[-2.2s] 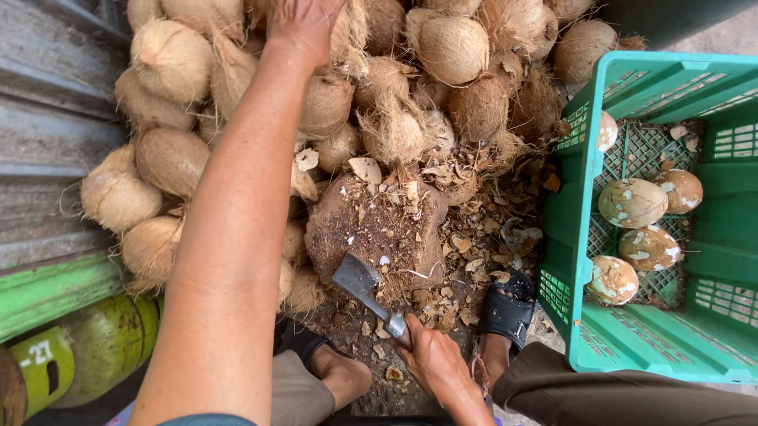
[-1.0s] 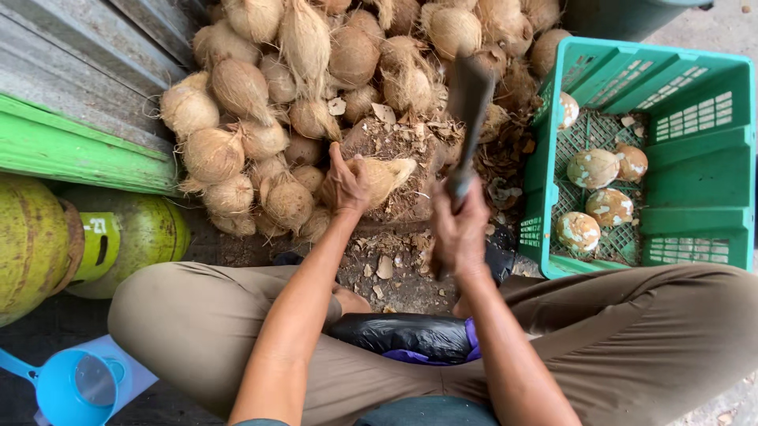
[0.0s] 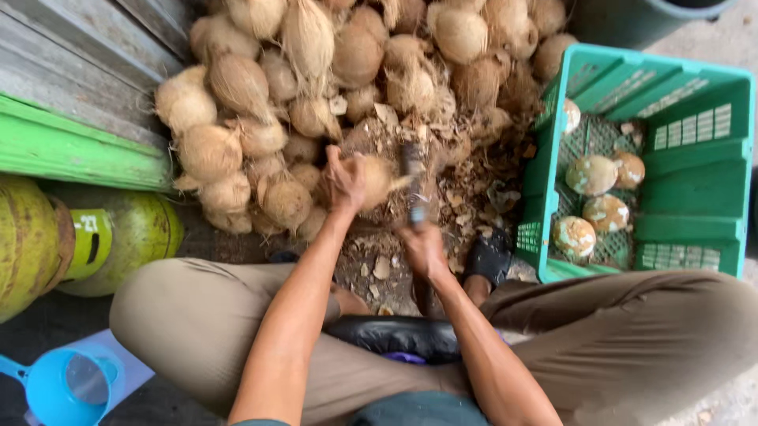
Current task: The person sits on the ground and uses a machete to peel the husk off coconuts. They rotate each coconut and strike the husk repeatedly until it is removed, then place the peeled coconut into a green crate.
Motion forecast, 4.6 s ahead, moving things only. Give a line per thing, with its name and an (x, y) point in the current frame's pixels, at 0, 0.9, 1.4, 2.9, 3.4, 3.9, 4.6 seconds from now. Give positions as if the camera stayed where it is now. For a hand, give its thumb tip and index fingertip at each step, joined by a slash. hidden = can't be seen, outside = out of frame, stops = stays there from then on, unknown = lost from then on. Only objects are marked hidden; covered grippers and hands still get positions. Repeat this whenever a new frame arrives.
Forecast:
machete with wooden handle: (416, 207) (407, 212) (453, 174) (404, 141) (403, 146) stops
pale tuft of coconut husk: hidden (420, 182) (420, 182) hidden hidden (500, 153) hidden
left hand: (354, 158)/(341, 158) (363, 164)/(330, 144) (346, 159)/(344, 173) (341, 157)/(331, 161) (340, 160)/(334, 165) stops
right hand: (407, 221)/(407, 230) (399, 231)/(402, 238) (423, 203)/(428, 220) (418, 156)/(427, 144) (472, 173)/(460, 154) (512, 156)/(510, 153) (411, 179)/(423, 149)

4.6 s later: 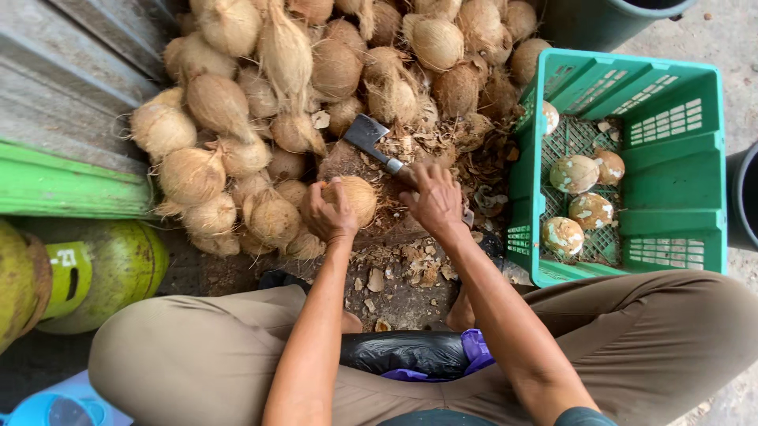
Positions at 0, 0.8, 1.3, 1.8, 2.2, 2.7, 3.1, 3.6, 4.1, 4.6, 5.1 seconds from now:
machete with wooden handle: (392, 163) (420, 206) (436, 205) (412, 220) (396, 219) (404, 209) (405, 216) (400, 213) (424, 199) (419, 227) (404, 219)
left hand: (335, 178)/(326, 186) (341, 176)/(337, 192) (344, 177)/(338, 192) (344, 172)/(330, 182) (346, 171)/(326, 179) (351, 170)/(327, 173) (353, 172)/(327, 179) (352, 173)/(327, 176) (346, 174)/(320, 172) (346, 174)/(322, 165) (346, 166)/(325, 160)
right hand: (401, 194)/(410, 165) (408, 239)/(409, 231) (412, 235)/(417, 247) (401, 231)/(409, 243) (400, 231)/(403, 239) (395, 230)/(412, 250) (390, 236)/(398, 254) (396, 240)/(401, 253) (409, 227)/(415, 245) (399, 238)/(410, 259) (393, 240)/(395, 254)

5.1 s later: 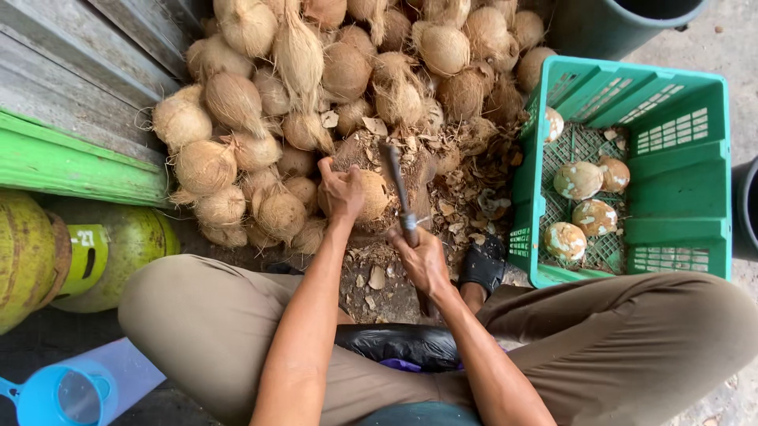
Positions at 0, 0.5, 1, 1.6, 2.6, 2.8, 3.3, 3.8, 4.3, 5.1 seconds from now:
machete with wooden handle: (406, 213) (409, 205) (403, 207) (424, 202) (431, 207) (413, 204) (438, 193) (423, 217) (390, 207) (426, 225)
brown husked coconut: (361, 196) (362, 189) (359, 196) (361, 192) (358, 190) (355, 193) (357, 189) (359, 192) (352, 183) (367, 204)
left hand: (353, 160)/(332, 154) (349, 165)/(332, 162) (349, 165)/(336, 162) (375, 177)/(341, 157) (344, 163)/(340, 167) (345, 160)/(337, 162) (344, 168)/(337, 167) (346, 162)/(338, 163) (343, 159)/(339, 163) (360, 177)/(350, 171)
right hand: (394, 231)/(395, 245) (396, 228)/(397, 245) (405, 227)/(408, 240) (407, 225)/(410, 239) (403, 220)/(412, 241) (395, 222)/(405, 238) (406, 217)/(412, 239) (395, 221)/(399, 241) (394, 223)/(400, 235) (405, 248)/(421, 262)

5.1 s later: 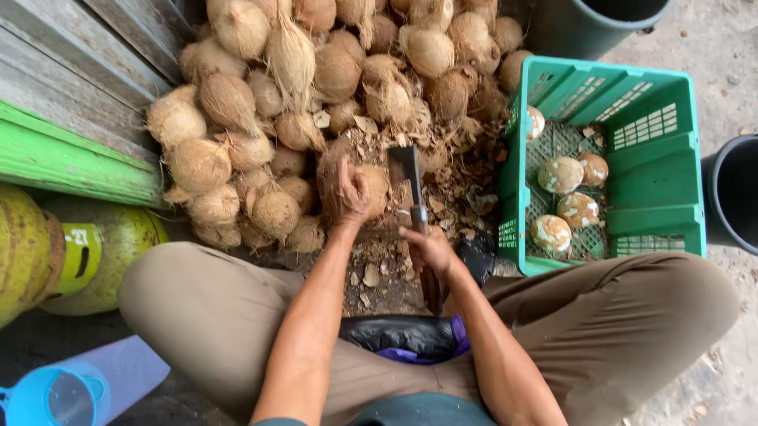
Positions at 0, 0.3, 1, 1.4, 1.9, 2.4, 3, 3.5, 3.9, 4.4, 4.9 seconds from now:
machete with wooden handle: (418, 209) (409, 221) (398, 204) (413, 204) (410, 199) (397, 199) (402, 206) (401, 205) (412, 199) (401, 196) (410, 195)
left hand: (354, 167)/(344, 162) (355, 162)/(344, 162) (349, 156)/(349, 169) (352, 160)/(348, 173) (370, 164)/(344, 162) (350, 156)/(336, 158) (355, 163)/(333, 166) (357, 153)/(335, 148) (353, 158)/(338, 161) (355, 149)/(335, 151) (368, 162)/(331, 159)
right hand: (399, 232)/(415, 245) (397, 238)/(411, 249) (388, 216)/(388, 228) (403, 215)/(408, 229) (398, 218)/(412, 234) (394, 216)/(402, 234) (395, 230)/(402, 241) (393, 224)/(401, 231) (400, 211)/(407, 228) (387, 215)/(400, 234) (396, 217)/(398, 231)

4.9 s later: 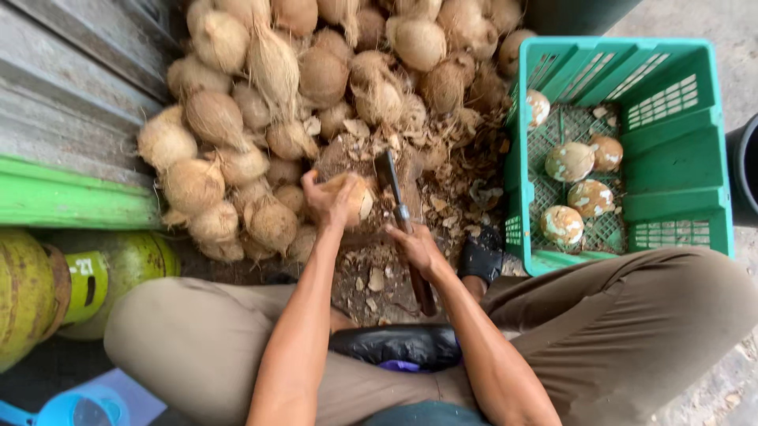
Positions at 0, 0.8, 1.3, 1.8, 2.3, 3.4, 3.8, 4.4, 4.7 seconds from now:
machete with wooden handle: (400, 207) (405, 216) (390, 219) (393, 216) (397, 221) (396, 223) (409, 213) (387, 221) (389, 215)
left hand: (354, 177)/(317, 175) (339, 176)/(327, 179) (338, 172)/(319, 173) (339, 174)/(320, 174) (343, 176)/(320, 177) (348, 175)/(326, 179) (337, 174)/(324, 181) stops
right hand: (387, 232)/(391, 246) (389, 231)/(401, 250) (381, 236)/(386, 253) (383, 233)/(388, 247) (391, 235)/(393, 248) (386, 241)/(396, 256) (388, 235)/(393, 249) (375, 241)/(388, 257) (378, 235)/(390, 253)

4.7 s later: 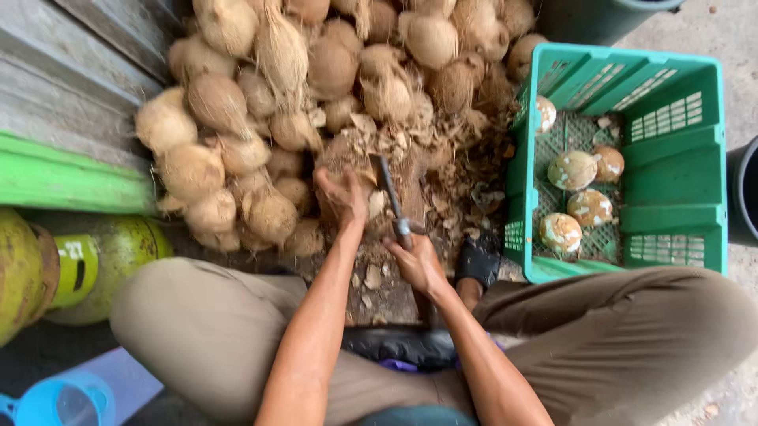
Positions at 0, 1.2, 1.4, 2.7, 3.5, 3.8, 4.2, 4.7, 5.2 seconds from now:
machete with wooden handle: (399, 219) (418, 222) (422, 210) (408, 221) (398, 231) (431, 220) (409, 236) (425, 222) (405, 228)
left hand: (350, 172)/(329, 171) (361, 182)/(333, 171) (357, 180)/(338, 177) (356, 172)/(329, 167) (358, 176)/(331, 169) (359, 174)/(322, 167) (359, 173)/(317, 166) (372, 188)/(344, 167) (359, 173)/(342, 174)
right hand: (387, 239)/(398, 257) (404, 237)/(409, 236) (404, 240)/(406, 246) (394, 239)/(397, 252) (394, 242)/(399, 257) (406, 234)/(410, 253) (393, 250)/(400, 262) (408, 247)/(416, 246) (396, 238)/(406, 255)

